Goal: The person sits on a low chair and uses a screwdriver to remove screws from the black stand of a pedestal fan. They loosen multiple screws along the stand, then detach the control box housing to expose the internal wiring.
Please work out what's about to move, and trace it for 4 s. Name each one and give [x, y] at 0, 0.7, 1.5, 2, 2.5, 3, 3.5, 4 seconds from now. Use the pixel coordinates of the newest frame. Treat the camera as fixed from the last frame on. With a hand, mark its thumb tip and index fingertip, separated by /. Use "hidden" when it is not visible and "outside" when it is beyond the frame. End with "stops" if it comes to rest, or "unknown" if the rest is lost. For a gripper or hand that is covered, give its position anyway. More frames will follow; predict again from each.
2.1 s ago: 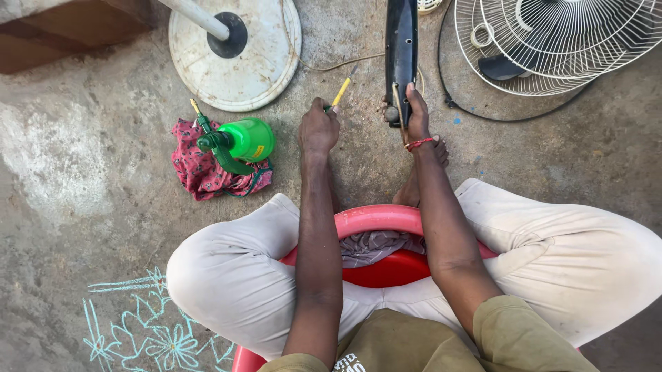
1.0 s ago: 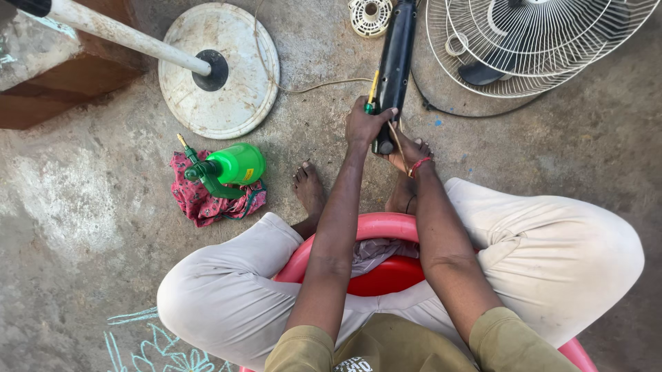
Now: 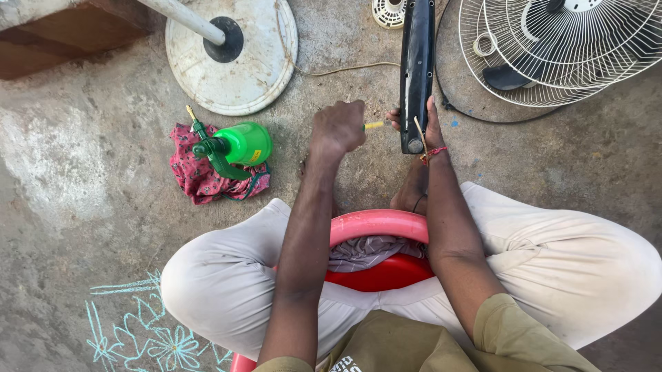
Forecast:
yellow and green screwdriver: [370, 125] [394, 135] [383, 142] [377, 153] [377, 150] [377, 147] [377, 144] [367, 149]
black fan control box housing: [417, 70] [410, 75] [405, 83] [394, 69] [397, 84] stops
left hand: [356, 129]/[355, 127] [380, 137]/[377, 130] [371, 148]/[371, 141] [372, 164]/[366, 154] [379, 154]/[379, 143] [373, 151]/[372, 150] [365, 155]/[364, 154] [355, 162]/[348, 149]
right hand: [435, 99]/[401, 105] [428, 101]/[397, 109] [418, 107]/[401, 114] [387, 116]/[419, 101] [381, 101]/[403, 93] stops

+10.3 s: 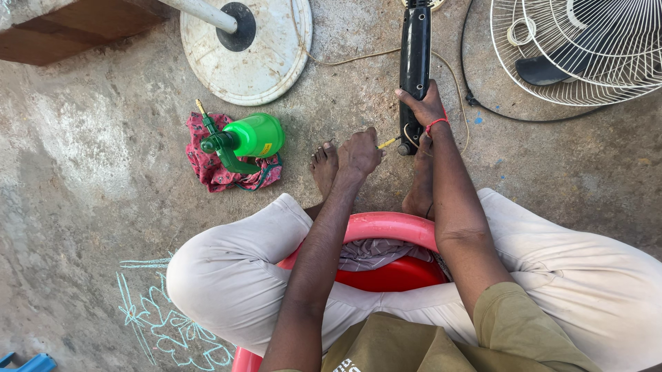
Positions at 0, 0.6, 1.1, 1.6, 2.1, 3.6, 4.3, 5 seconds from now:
yellow and green screwdriver: [385, 145] [387, 145] [384, 144] [383, 145] [384, 143] [392, 97] [405, 92] [416, 91]
left hand: [385, 155]/[371, 144] [383, 152]/[369, 141] [379, 152]/[367, 142] [375, 145]/[366, 151] [373, 151]/[367, 143] [376, 106]/[374, 105] [388, 96]/[394, 90] [403, 99]/[393, 92]

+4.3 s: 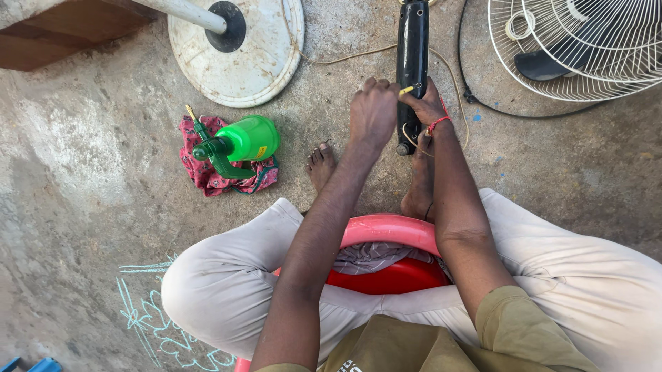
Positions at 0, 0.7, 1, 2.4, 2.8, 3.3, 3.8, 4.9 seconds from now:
left hand: [385, 96]/[391, 90] [401, 99]/[389, 92] [406, 102]/[394, 108] [407, 109]/[385, 99] [401, 97]/[389, 94] [397, 101]/[390, 82] [394, 93]/[387, 88] [394, 96]/[387, 85]

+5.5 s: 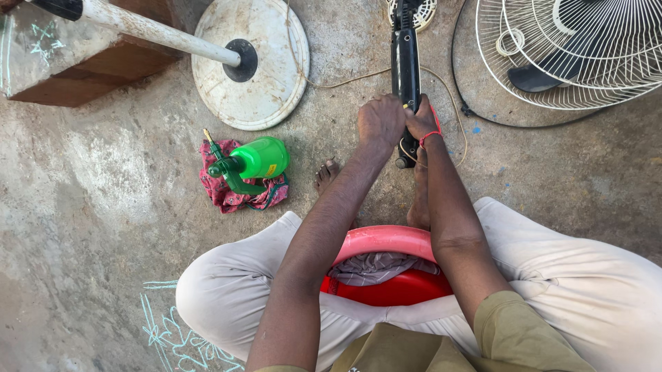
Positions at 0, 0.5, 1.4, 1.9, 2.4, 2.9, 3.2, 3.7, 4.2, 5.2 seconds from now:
yellow and green screwdriver: [404, 106] [395, 108] [379, 112] [380, 112] [364, 93] [375, 106] [374, 109] [380, 117] [383, 117] [366, 102]
black fan control box housing: [407, 90] [406, 90] [411, 90] [406, 94] [423, 89] [421, 89] [420, 86] [416, 86] [415, 88] [403, 89]
left hand: [398, 117]/[378, 110] [384, 113]/[373, 109] [365, 118]/[366, 111] [370, 119]/[364, 110] [349, 110]/[344, 90] [363, 117]/[359, 111] [362, 122]/[359, 116] [373, 135]/[368, 123] [375, 133]/[372, 122] [348, 103]/[354, 100]
right hand: [393, 111]/[411, 99] [393, 112]/[409, 99] [399, 112]/[404, 100] [392, 116]/[401, 100] [413, 112]/[411, 103] [407, 106]/[403, 97] [407, 105]/[408, 96] [402, 104]/[405, 95] [399, 107]/[406, 94] [387, 106]/[402, 95]

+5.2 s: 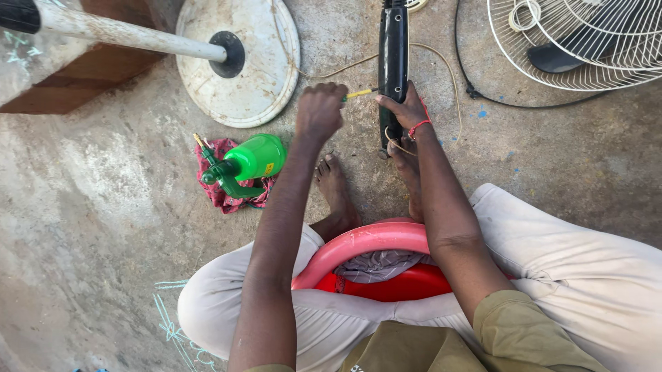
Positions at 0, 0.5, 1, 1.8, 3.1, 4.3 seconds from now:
left hand: [335, 98]/[342, 94] [338, 105]/[333, 104] [335, 106]/[339, 93] [330, 100]/[327, 96] [354, 117]/[332, 100] [368, 102]/[359, 107]

